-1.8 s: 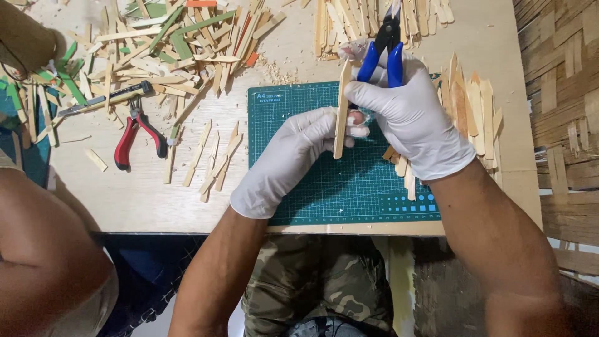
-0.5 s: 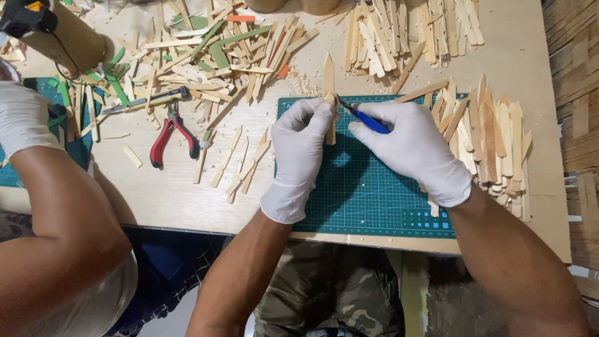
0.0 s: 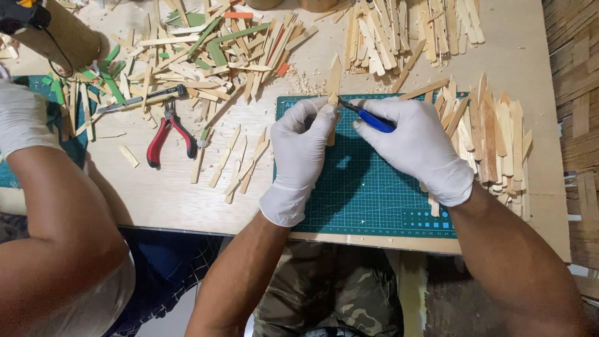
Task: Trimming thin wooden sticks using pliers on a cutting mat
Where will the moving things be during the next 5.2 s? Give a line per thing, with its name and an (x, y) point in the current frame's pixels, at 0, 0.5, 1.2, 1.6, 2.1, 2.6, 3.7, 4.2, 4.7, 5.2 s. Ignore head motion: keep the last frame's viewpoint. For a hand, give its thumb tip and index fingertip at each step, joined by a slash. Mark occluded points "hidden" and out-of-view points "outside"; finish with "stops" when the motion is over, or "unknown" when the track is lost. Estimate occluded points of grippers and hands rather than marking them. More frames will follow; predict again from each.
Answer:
pointed wooden stick: (334, 98) (335, 99) (331, 98) (331, 98) (339, 99) (365, 116) (371, 137) (332, 100) stops
blue-handled cutting pliers: (369, 116) (372, 115) (367, 115) (367, 114) (391, 83) (405, 71) (415, 78) (369, 115) stops
left hand: (336, 104)/(337, 102) (337, 106)/(337, 102) (337, 104)/(336, 101) (335, 102)/(335, 101) (344, 106)/(345, 107) (365, 123)/(367, 127) (371, 149)/(382, 152) (342, 106)/(339, 102) (338, 107)/(334, 102) (338, 109)/(333, 102)
right hand: (356, 123)/(354, 101) (362, 122)/(357, 109) (356, 119)/(360, 119) (358, 119)/(358, 119) (359, 98)/(364, 89) (371, 94)/(378, 69) (375, 112)/(363, 74) (361, 120)/(356, 106) (359, 126)/(355, 106) (359, 126)/(357, 107)

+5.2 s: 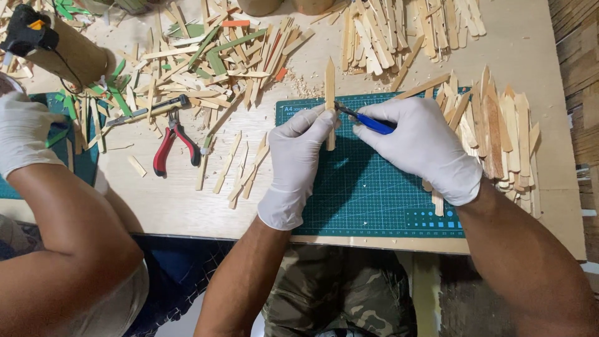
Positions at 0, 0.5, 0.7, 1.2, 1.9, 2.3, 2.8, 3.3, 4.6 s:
blue-handled cutting pliers: (367, 121) (368, 118) (366, 118) (367, 119) (365, 118) (369, 107) (365, 122) stops
right hand: (357, 127)/(354, 109) (358, 122)/(355, 112) (358, 122)/(354, 112) (362, 125)/(358, 118) (360, 137)/(357, 108) (355, 128)/(353, 127) (354, 130)/(354, 114) (355, 129)/(354, 111) (352, 128)/(353, 124)

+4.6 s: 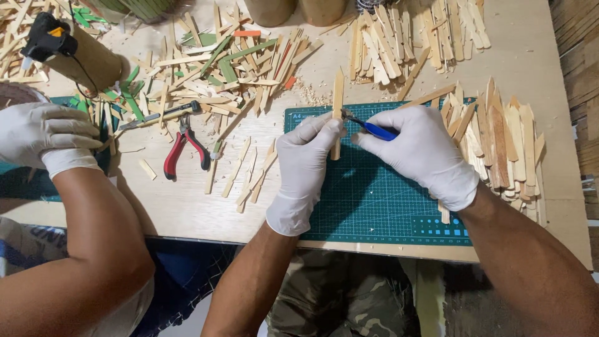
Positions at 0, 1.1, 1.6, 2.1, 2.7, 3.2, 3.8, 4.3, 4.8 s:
pointed wooden stick: (337, 112) (331, 104) (332, 108) (332, 116) (343, 90) (335, 92) (331, 101) (328, 112) (333, 99)
blue-handled cutting pliers: (373, 128) (378, 121) (368, 117) (366, 127) (389, 103) (380, 111) (379, 111) (371, 119) (374, 117)
left hand: (339, 122)/(335, 113) (339, 112)/(333, 104) (342, 110)/(345, 103) (339, 118)/(354, 115) (354, 123)/(351, 109) (361, 119)/(358, 110) (336, 108)/(332, 94) (348, 121)/(354, 112) (349, 109)/(344, 119)
right hand: (360, 136)/(361, 132) (368, 131)/(362, 113) (345, 133)/(341, 128) (342, 139)/(340, 145) (352, 112)/(360, 122) (342, 116)/(354, 129) (346, 120)/(354, 128) (346, 136)/(348, 138) (346, 133)/(349, 141)

